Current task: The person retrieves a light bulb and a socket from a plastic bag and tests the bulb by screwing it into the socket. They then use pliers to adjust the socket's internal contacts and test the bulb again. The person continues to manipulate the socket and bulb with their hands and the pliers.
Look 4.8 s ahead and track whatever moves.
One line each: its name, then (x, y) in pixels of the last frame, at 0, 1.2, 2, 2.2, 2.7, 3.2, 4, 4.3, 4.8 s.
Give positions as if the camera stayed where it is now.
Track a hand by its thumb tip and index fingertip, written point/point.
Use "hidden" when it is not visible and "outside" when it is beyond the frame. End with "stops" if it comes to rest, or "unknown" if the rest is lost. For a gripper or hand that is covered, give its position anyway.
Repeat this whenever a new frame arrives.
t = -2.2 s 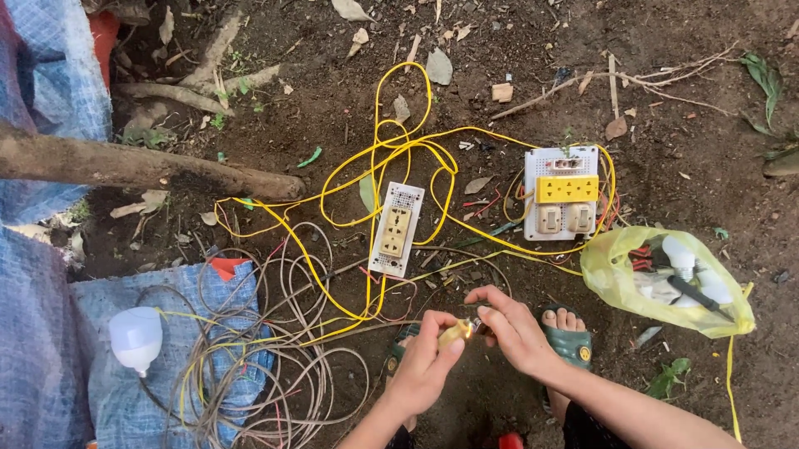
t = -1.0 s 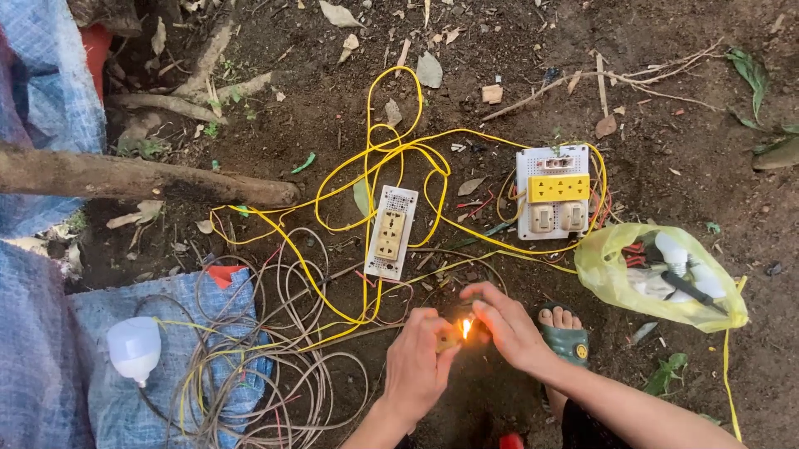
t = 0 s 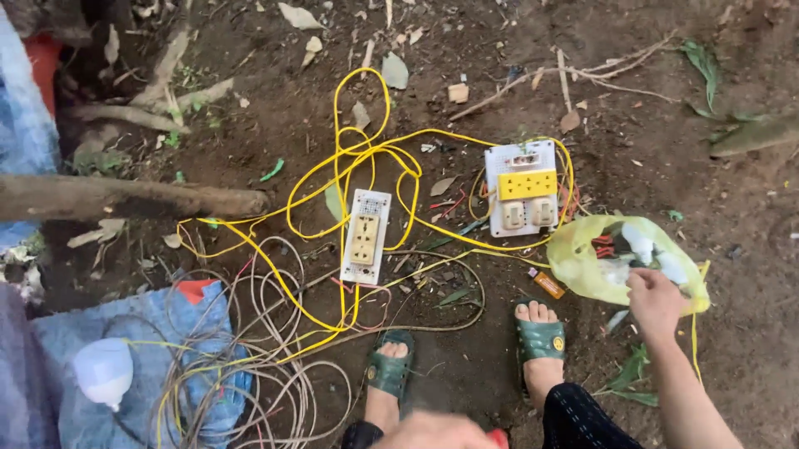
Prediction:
small beige plug socket: hidden (417, 332) (432, 329) (429, 332) (411, 329) (406, 340) (398, 353) (395, 357) (397, 366)
red-handled pliers: (604, 244) hidden (507, 317) (488, 317) (436, 299) (478, 297) (459, 340) (459, 344) (465, 352)
yellow plastic bag of bulbs: (627, 262) (637, 246) (629, 258) stops
right hand: (638, 277)/(632, 273) (680, 258)/(702, 256) (503, 295)/(498, 287) (482, 294)/(464, 286) (454, 328)/(454, 302) (466, 347)/(468, 327) (496, 367)/(462, 344) (497, 367)/(464, 345) (496, 354)/(481, 348)

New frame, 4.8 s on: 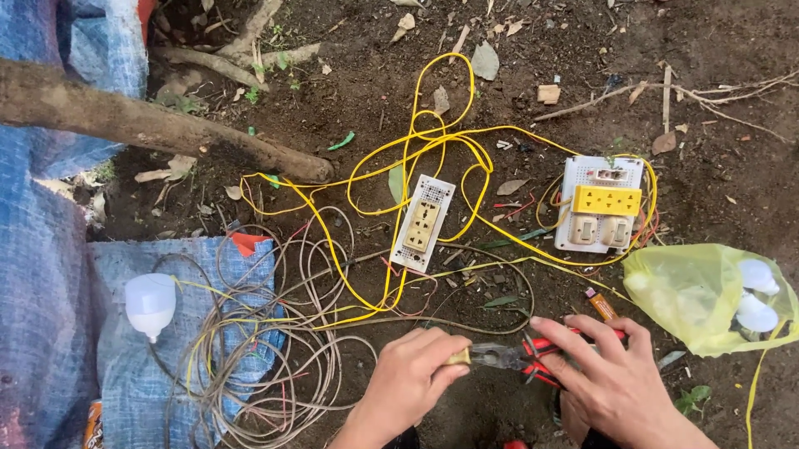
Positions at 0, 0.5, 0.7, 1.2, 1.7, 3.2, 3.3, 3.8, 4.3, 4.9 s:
small beige plug socket: (458, 357) (458, 365) (456, 372) (449, 383) (455, 359) (459, 357) (459, 357) (456, 350) (458, 348) (454, 340)
red-handled pliers: (524, 358) (524, 365) (524, 370) (515, 383) (524, 361) (549, 349) (549, 347) (536, 348) (546, 357) (543, 317)
left hand: (467, 365)/(466, 349) (466, 378)/(466, 357) (464, 380)/(465, 369) (456, 387)/(455, 384) (470, 368)/(473, 349) (481, 360)/(484, 345) (482, 358)/(485, 345) (471, 351)/(481, 347) (469, 352)/(476, 346) (465, 347)/(471, 336)
right hand: (561, 366)/(545, 357) (567, 377)/(550, 362) (574, 384)/(552, 370) (560, 397)/(527, 374) (545, 372)/(527, 355) (549, 354)/(534, 345) (546, 351)/(531, 339) (524, 398)/(484, 377) (531, 412)/(490, 396) (533, 358)/(514, 340)

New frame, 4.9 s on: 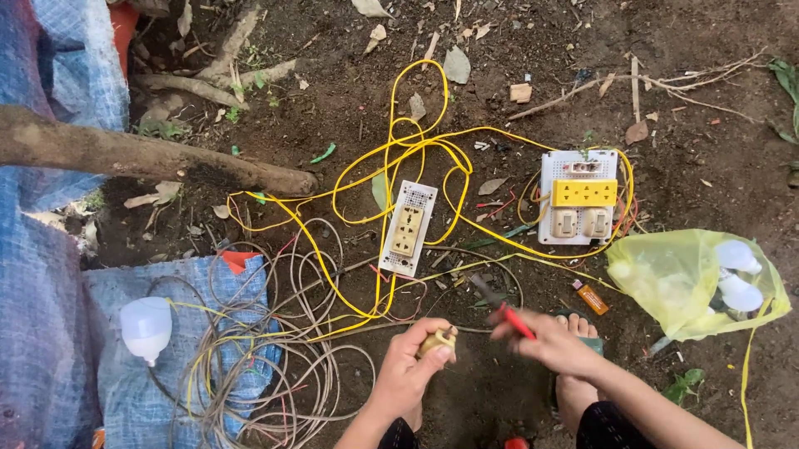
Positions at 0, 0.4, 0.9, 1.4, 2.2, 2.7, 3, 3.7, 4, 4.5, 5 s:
small beige plug socket: (438, 343) (445, 343) (459, 353) (464, 359) (478, 369) (483, 367) (472, 350) (480, 341) (479, 341) (471, 349) (470, 358)
orange lighter: (591, 297) (591, 297) (585, 300) (520, 323) (511, 348) stops
red-handled pliers: (507, 314) (565, 330) stops
left hand: (449, 349)/(455, 338) (454, 349)/(455, 332) (463, 359)/(474, 338) (471, 363)/(462, 349) (482, 364)/(480, 358) (485, 368)/(478, 358) (484, 357)/(473, 342) (474, 347)/(476, 344) (469, 346)/(480, 341) (485, 357)/(479, 349) (474, 340)/(472, 360)
right hand: (522, 354)/(503, 338) (568, 314)/(579, 321) (581, 309)/(580, 291) (512, 319)/(499, 316) (499, 329)/(480, 342) (498, 328)/(482, 342) (502, 321)/(485, 337) (498, 326)/(483, 339) (495, 328)/(482, 342) (499, 322)/(484, 333) (494, 320)/(481, 338)

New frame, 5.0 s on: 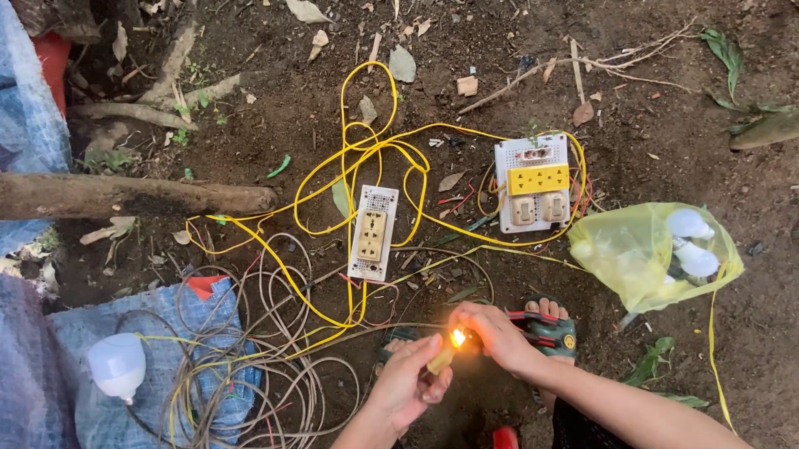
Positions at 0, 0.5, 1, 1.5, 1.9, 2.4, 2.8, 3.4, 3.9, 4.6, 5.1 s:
small beige plug socket: (441, 357) (436, 347) (455, 383) (430, 352) (431, 361) (419, 362) (420, 369) (424, 381) (425, 372) stops
orange lighter: (471, 340) (516, 296) (555, 259) stops
red-handled pliers: (532, 326) (532, 326) (504, 319) (475, 336) (447, 339) (456, 356) (462, 362) (460, 364) (459, 357) (458, 362) (456, 353)
left hand: (444, 337)/(444, 358) (446, 351)/(442, 344) (464, 393)/(458, 371) (430, 347)/(435, 336) (433, 360)/(438, 354) (433, 370)/(440, 360) (435, 380)/(445, 361) (447, 388)/(445, 363) (447, 379)/(437, 353) (437, 382)/(441, 361) (433, 371)/(439, 353)
right hand: (463, 314)/(453, 334) (509, 267)/(516, 263) (526, 338)/(527, 326) (504, 360)/(470, 341) (488, 357)/(458, 335) (493, 362)/(476, 352) (496, 358)/(492, 356) (508, 361)/(486, 356) (490, 357)/(492, 355) (483, 358)/(486, 354) (485, 350)/(487, 344)

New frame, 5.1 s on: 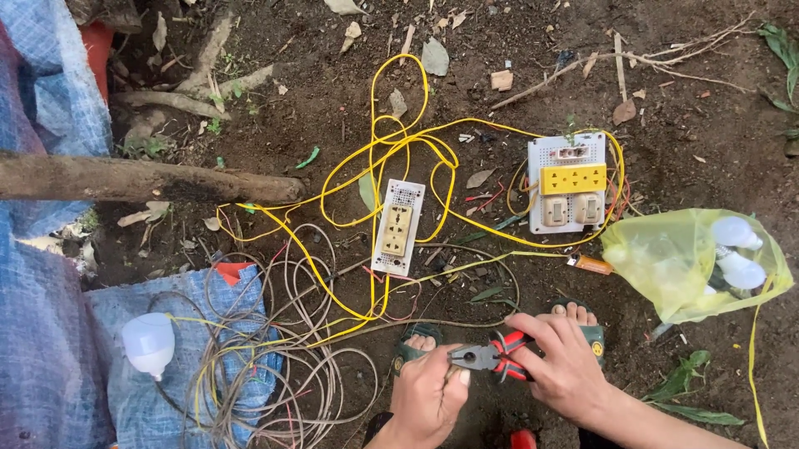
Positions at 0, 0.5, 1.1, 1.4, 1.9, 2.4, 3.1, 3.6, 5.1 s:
small beige plug socket: (452, 370) (455, 359) (452, 366) (444, 365) (439, 371) (437, 378) (441, 381) (435, 397) (451, 359)
red-handled pliers: (497, 357) (498, 344) (495, 368) (495, 361) (489, 363) (527, 318) (493, 373) (492, 389) (496, 340)
left hand: (460, 371)/(465, 353) (458, 363)/(463, 370) (453, 377)/(465, 365) (450, 372)/(459, 373) (456, 377)/(462, 368) (446, 387)/(462, 383) (446, 400)/(448, 382) (471, 431)/(452, 400) (477, 354)/(477, 354)
right hand: (512, 353)/(514, 346) (520, 355)/(499, 341) (518, 423)/(486, 408) (503, 407)/(469, 369) (513, 384)/(484, 363) (536, 385)/(531, 379) (527, 392)/(487, 368) (517, 378)/(505, 375) (535, 337)/(506, 317)

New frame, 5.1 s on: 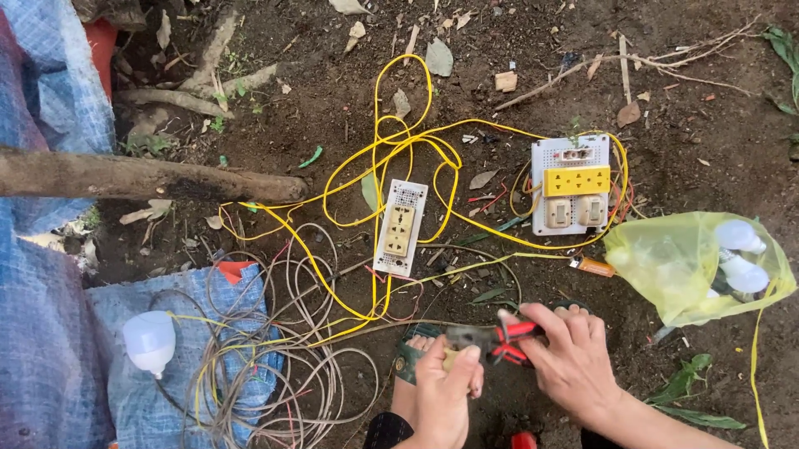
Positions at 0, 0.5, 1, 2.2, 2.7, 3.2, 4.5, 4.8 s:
small beige plug socket: (452, 359) (469, 372) (479, 381) (460, 370) (474, 381) (479, 385) (487, 370) (492, 370)
red-handled pliers: (497, 340) (536, 305) (569, 326) stops
left hand: (478, 354)/(478, 354) (500, 378)/(482, 372) (494, 372)/(483, 373) (491, 389)/(478, 373) (506, 403)/(486, 383) (498, 385)/(493, 376) (481, 350)/(497, 365) (486, 360)/(496, 362)
right hand: (536, 338)/(508, 318) (569, 332)/(547, 310) (507, 409)/(513, 396) (501, 380)/(488, 369) (491, 382)/(485, 378) (494, 388)/(490, 377) (500, 344)/(505, 353) (502, 348)/(506, 355)

